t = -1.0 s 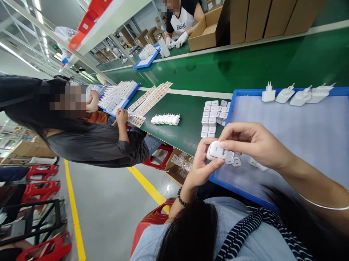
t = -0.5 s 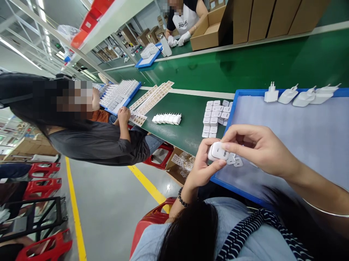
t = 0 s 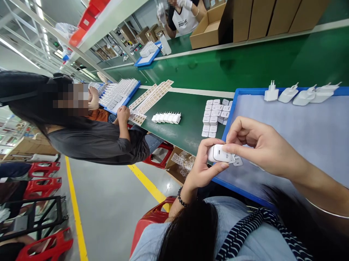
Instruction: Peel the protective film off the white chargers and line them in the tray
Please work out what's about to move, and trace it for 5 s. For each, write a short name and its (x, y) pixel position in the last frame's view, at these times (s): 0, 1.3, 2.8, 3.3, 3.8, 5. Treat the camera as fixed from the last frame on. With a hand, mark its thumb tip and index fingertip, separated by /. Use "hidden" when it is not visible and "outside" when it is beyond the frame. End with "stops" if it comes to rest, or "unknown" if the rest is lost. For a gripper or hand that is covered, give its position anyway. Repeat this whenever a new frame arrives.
white charger end cap: (222, 153) (210, 158) (213, 155) (210, 156) (207, 156) hidden
left hand: (227, 167)/(221, 144) (220, 167)/(209, 152) (215, 164)/(202, 148) (202, 151)/(203, 149) (211, 156)/(203, 143) (183, 123)/(181, 119)
right hand: (219, 148)/(232, 145) (215, 153)/(211, 151) (217, 162)/(208, 156) (218, 162)/(215, 159) (216, 160)/(207, 159) unknown

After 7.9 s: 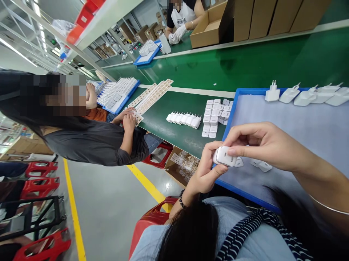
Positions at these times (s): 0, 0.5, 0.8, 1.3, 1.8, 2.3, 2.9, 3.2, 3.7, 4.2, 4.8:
white charger: (219, 156) (220, 155) (219, 156) (219, 159) (221, 162) (220, 163) (213, 163) (215, 165) (212, 165) (210, 164) (204, 166)
white charger end cap: (226, 156) (227, 156) (226, 158) (227, 160) (230, 163) (227, 164) (214, 164) (216, 165) (213, 167) (210, 165) (204, 167)
left hand: (226, 167)/(224, 147) (227, 168)/(225, 147) (227, 169)/(225, 148) (231, 174)/(226, 151) (235, 179)/(231, 155) (232, 179)/(228, 156) (227, 176)/(214, 159) (225, 176)/(215, 159) (214, 164)/(212, 162) (209, 149)/(209, 162) (206, 151)/(208, 163)
right hand: (221, 153)/(225, 154) (221, 154)/(228, 156) (221, 154)/(226, 157) (222, 156)/(226, 153) (225, 160)/(234, 161) (222, 159)/(232, 161) (213, 150)/(219, 161) (214, 153)/(215, 163) (215, 157)/(212, 163) (212, 166)/(211, 159) (206, 161)/(206, 157)

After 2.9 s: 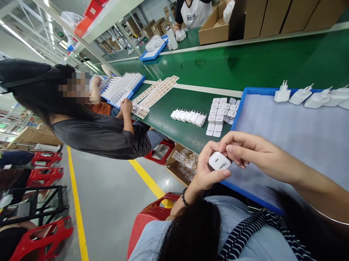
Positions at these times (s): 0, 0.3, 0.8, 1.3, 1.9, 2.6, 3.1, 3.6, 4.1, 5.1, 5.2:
white charger: (219, 161) (220, 162) (218, 163) (215, 162) (209, 164) (210, 168) (215, 161) (219, 147) (267, 94) (259, 98) (259, 98)
white charger end cap: (220, 162) (221, 163) (219, 164) (215, 163) (209, 164) (211, 169) (214, 160) hidden hidden hidden hidden
left hand: (233, 175)/(219, 157) (231, 174)/(220, 157) (220, 161)/(217, 160) (215, 147)/(214, 160) (212, 148)/(213, 161) (210, 149)/(214, 161) (210, 142)/(212, 156) (209, 133)/(205, 129) (202, 136)/(202, 134) (200, 128)/(200, 116) (201, 128)/(201, 117)
right hand: (221, 147)/(225, 159) (221, 150)/(221, 160) (222, 155)/(218, 160) (217, 164)/(216, 156) (212, 158)/(212, 155) (212, 168)/(222, 167) (205, 168)/(217, 163) (215, 152)/(215, 147) (258, 94)/(256, 93) (222, 149)/(222, 145) (223, 147)/(224, 147)

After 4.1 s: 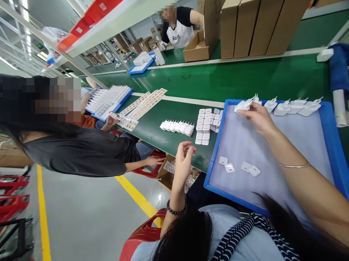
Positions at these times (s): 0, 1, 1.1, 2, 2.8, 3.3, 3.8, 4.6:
white charger: (190, 130) (190, 130) (190, 129) (191, 147) (204, 158) (204, 161) (203, 161) (204, 165)
white charger end cap: (223, 160) hidden hidden (223, 132) (205, 159) (204, 161) (204, 161) (209, 165)
left hand: (192, 146)/(191, 144) (190, 138)/(189, 127) (191, 138)/(190, 128) (191, 149)/(193, 144) (212, 169)/(210, 151) (214, 173)/(210, 153) (216, 174)/(210, 154) (218, 179)/(211, 155)
right hand: (237, 106)/(236, 105) (212, 157)/(212, 154) (212, 156)/(214, 155) (220, 133)/(219, 129) (212, 165)/(217, 157) (209, 165)/(216, 159) (208, 164)/(215, 158) (211, 167)/(218, 161)

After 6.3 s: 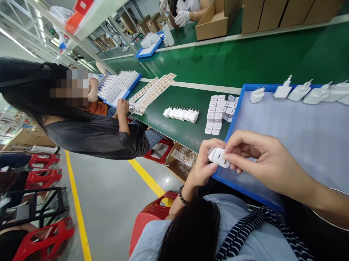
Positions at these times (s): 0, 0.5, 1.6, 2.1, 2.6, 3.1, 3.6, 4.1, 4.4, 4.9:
white charger: (215, 155) (218, 154) (214, 158) (212, 163) (217, 167) (212, 166) (213, 165) (214, 168) (214, 167) (218, 168)
white charger end cap: (221, 157) (220, 155) (214, 158) (212, 164) (217, 169) (212, 167) (214, 165) (216, 168) (216, 168) (220, 168)
left hand: (216, 168)/(220, 150) (209, 155)/(222, 150) (219, 171)/(221, 157) (222, 174)/(219, 165) (205, 152)/(224, 168) (205, 144)/(217, 168) (202, 140)/(216, 165) (201, 144)/(220, 167) (202, 144)/(222, 165) (207, 142)/(223, 165)
right hand: (221, 155)/(227, 160) (224, 152)/(227, 159) (222, 153)/(217, 143) (221, 168)/(212, 153) (222, 171)/(223, 170) (212, 172)/(218, 166) (217, 174)/(217, 167) (219, 173)/(211, 167) (218, 173)/(213, 168) (216, 171)/(215, 167)

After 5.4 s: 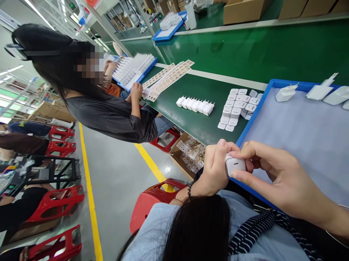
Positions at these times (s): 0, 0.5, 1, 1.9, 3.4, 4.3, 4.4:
white charger: (234, 165) (231, 157) (237, 162) (250, 159) (242, 171) (245, 159) (245, 161)
white charger end cap: (236, 166) (233, 159) (239, 164) (258, 163) (248, 177) (252, 163) (252, 163)
left hand: (223, 138)/(239, 164) (223, 130)/(239, 159) (226, 134)/(241, 162) (254, 164)/(256, 152) (247, 183)/(245, 163) (255, 181)/(266, 153) (256, 184)/(262, 155)
right hand: (231, 168)/(236, 167) (235, 169)/(231, 150) (240, 170)/(245, 148) (242, 161)/(244, 156) (251, 167)/(247, 169) (254, 163)/(249, 163) (258, 163)/(255, 162)

